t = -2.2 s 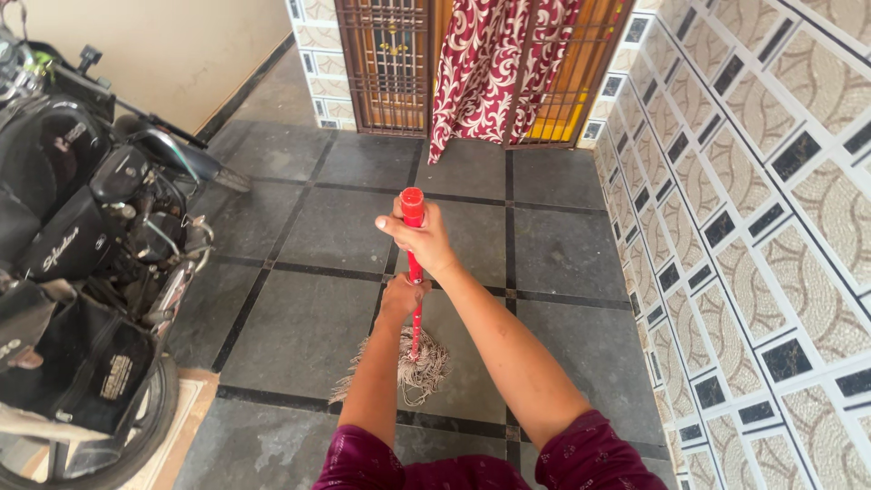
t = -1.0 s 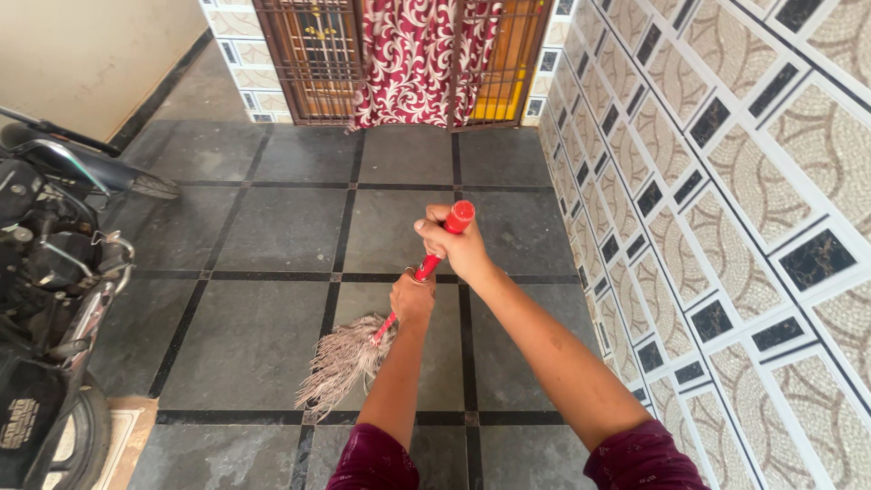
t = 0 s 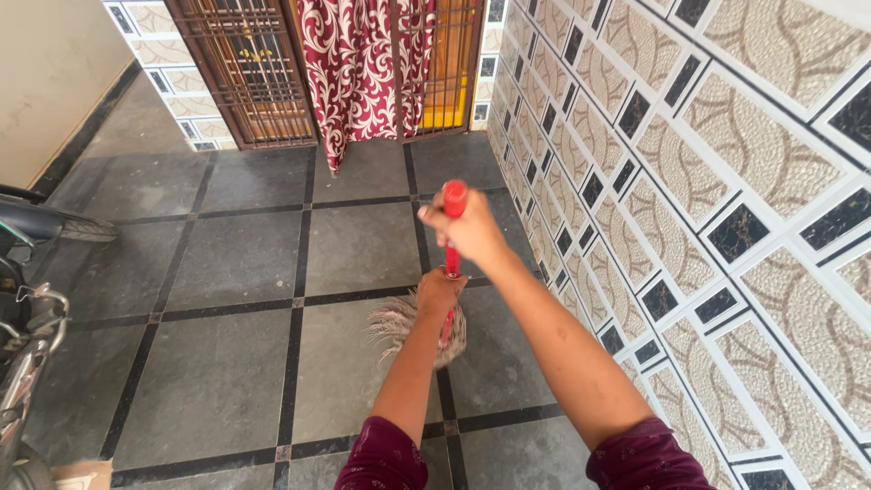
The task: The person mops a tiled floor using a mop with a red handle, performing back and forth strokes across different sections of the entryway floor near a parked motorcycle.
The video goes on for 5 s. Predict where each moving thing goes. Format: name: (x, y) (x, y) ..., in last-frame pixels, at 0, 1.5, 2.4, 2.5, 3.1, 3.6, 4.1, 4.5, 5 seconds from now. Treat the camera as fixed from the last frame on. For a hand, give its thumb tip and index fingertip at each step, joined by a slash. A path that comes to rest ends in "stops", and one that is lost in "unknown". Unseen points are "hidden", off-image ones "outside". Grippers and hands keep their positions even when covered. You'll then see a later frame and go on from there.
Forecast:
string mop with red handle: (450, 286) (475, 308) (374, 308) (366, 306) (352, 306) (337, 311) (334, 330) (355, 360) (398, 406)
left hand: (464, 277)/(454, 277) (483, 303)/(476, 302) (389, 307)/(381, 300) (384, 307)/(376, 300) (372, 310)/(366, 304) (362, 310)/(356, 307) (360, 326)/(353, 323) (381, 348)/(366, 347) (431, 380)/(416, 377)
right hand: (422, 211)/(438, 220) (469, 222)/(494, 234) (358, 231)/(383, 243) (345, 231)/(371, 244) (316, 234)/(343, 243) (283, 238)/(312, 249) (275, 277)/(307, 286) (313, 325)/(345, 343) (354, 384)/(386, 406)

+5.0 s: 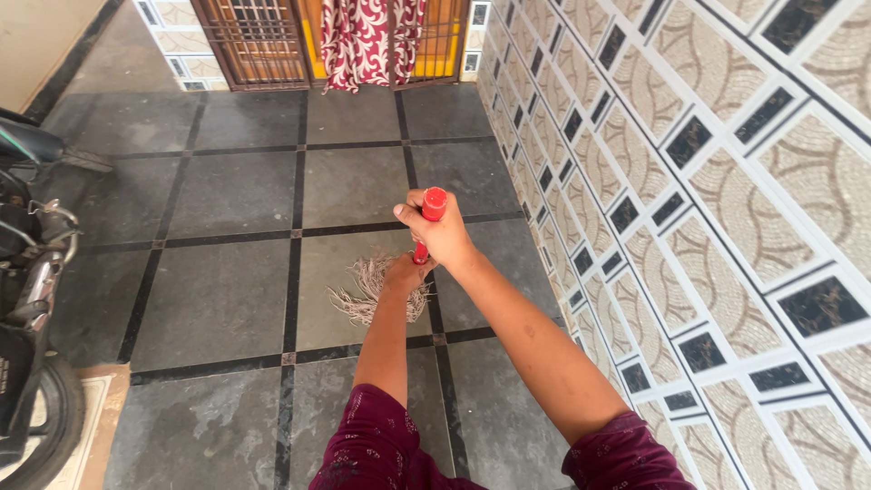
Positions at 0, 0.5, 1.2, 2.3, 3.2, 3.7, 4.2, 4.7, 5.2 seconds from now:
string mop with red handle: (418, 261) (448, 275) (376, 286) (256, 323) (380, 309) (467, 305) (501, 300) (541, 314) (614, 346)
left hand: (439, 261)/(426, 264) (467, 268)/(450, 272) (391, 286)/(383, 287) (294, 311)/(278, 309) (404, 303)/(395, 302) (499, 300)/(493, 286) (532, 297)/(529, 287) (574, 312)/(576, 310) (627, 361)/(609, 348)
right hand: (396, 207)/(419, 224) (418, 197)/(442, 211) (317, 214)/(353, 229) (137, 313)/(182, 311) (331, 290)/(370, 298) (447, 291)/(472, 297) (492, 298)/(508, 308) (539, 312)/(554, 324) (610, 302)/(625, 325)

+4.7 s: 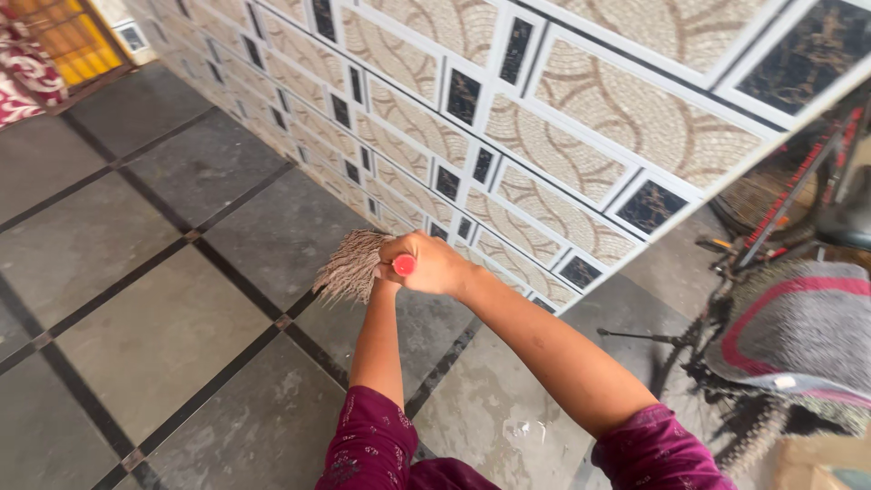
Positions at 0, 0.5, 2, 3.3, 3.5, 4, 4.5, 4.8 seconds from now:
string mop with red handle: (392, 267) (462, 254) (395, 274) (349, 191) (349, 196) (352, 200) (335, 181) (332, 186)
left hand: (423, 242)/(424, 239) (483, 255)/(467, 252) (403, 256)/(392, 255) (377, 202)/(368, 202) (377, 203)/(369, 204) (370, 202)/(366, 203) (367, 193)/(361, 195) (367, 204)/(362, 202)
right hand: (378, 274)/(399, 274) (426, 227)/(449, 239) (360, 271)/(382, 274) (299, 129)/(327, 146) (297, 138)/(330, 153) (303, 144)/(335, 159) (285, 107)/(309, 128) (285, 106)/(298, 127)

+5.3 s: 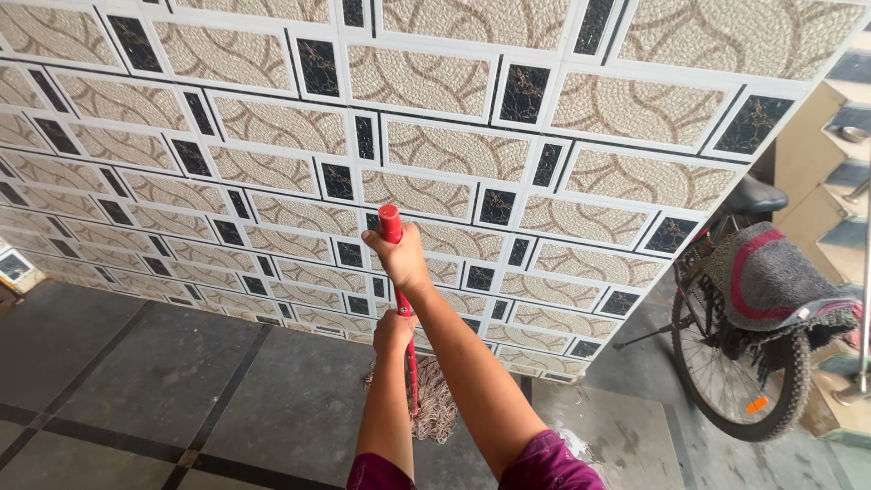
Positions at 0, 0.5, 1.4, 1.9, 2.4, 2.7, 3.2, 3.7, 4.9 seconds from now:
string mop with red handle: (406, 318) (406, 311) (415, 316) (453, 312) (453, 323) (468, 324) (490, 325) (490, 332) (525, 335)
left hand: (420, 315)/(406, 322) (414, 309)/(403, 313) (427, 313)/(421, 314) (462, 317)/(456, 328) (462, 326)/(457, 336) (480, 329)/(472, 338) (496, 331)/(488, 329) (498, 329)/(488, 335) (527, 341)/(520, 342)
right hand: (364, 233)/(380, 246) (370, 220)/(387, 239) (391, 258)/(408, 277) (434, 219)/(449, 238) (437, 266)/(454, 286) (447, 244)/(465, 259) (479, 237)/(499, 253) (479, 279)/(502, 300) (523, 272)/(541, 295)

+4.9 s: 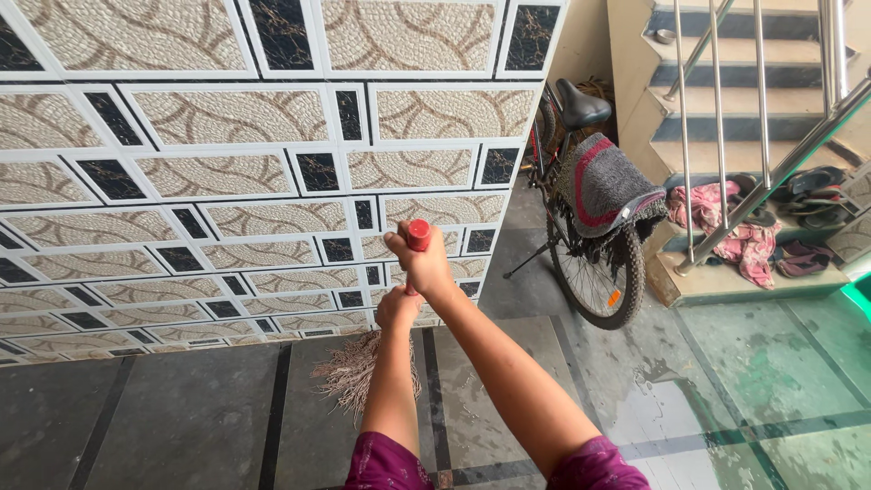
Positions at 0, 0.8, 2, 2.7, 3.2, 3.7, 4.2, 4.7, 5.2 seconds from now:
string mop with red handle: (408, 294) (429, 289) (443, 278) (453, 279) (424, 292) (418, 296) (370, 305) (368, 302) (342, 316)
left hand: (417, 297)/(412, 299) (441, 288)/(433, 294) (451, 281)/(443, 283) (460, 287)/(451, 285) (437, 295)/(426, 294) (434, 300)/(422, 297) (380, 304)/(374, 303) (380, 305)/(372, 303) (357, 315)/(348, 312)
right hand: (386, 235)/(407, 254) (406, 225)/(423, 245) (425, 210)/(440, 228) (444, 173)/(464, 192) (408, 219)/(422, 243) (407, 198)/(423, 220) (337, 247)/(356, 267) (338, 216)/(363, 235) (307, 290)/(335, 301)

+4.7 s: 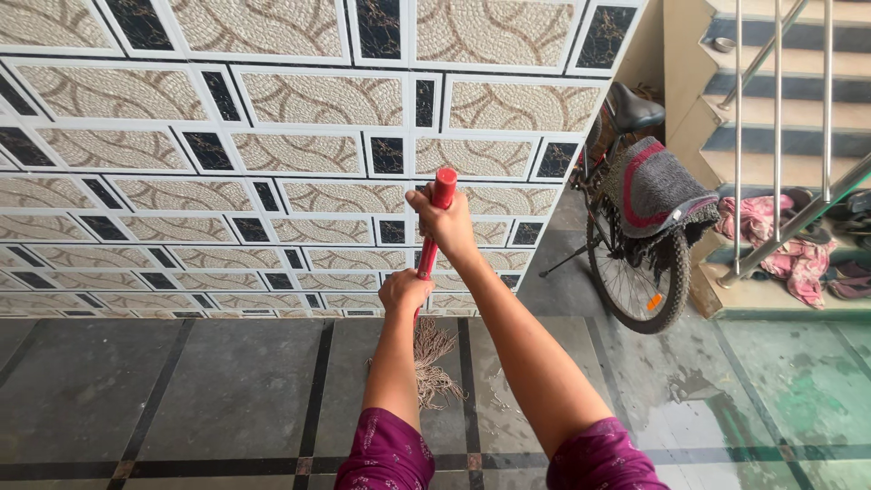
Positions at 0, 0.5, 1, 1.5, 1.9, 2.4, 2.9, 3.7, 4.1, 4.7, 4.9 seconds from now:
string mop with red handle: (423, 279) (397, 291) (401, 274) (364, 305) (370, 287) (356, 288) (343, 305) (414, 322) (454, 336) (493, 308) (494, 311)
left hand: (429, 285)/(421, 284) (406, 294)/(397, 291) (409, 283)/(399, 281) (371, 297)/(360, 293) (378, 287)/(368, 288) (371, 289)/(361, 291) (360, 302)/(351, 305) (426, 316)/(417, 325) (468, 308)/(460, 309) (499, 304)/(484, 302) (497, 312)/(486, 308)
right hand: (408, 194)/(430, 213) (375, 261)/(399, 273) (385, 200)/(409, 214) (344, 284)/(360, 286) (345, 235)/(373, 236) (315, 230)/(348, 236) (291, 257)/(325, 262) (371, 268)/(402, 281) (431, 307)/(454, 317) (463, 244)/(484, 252) (465, 228)/(490, 243)

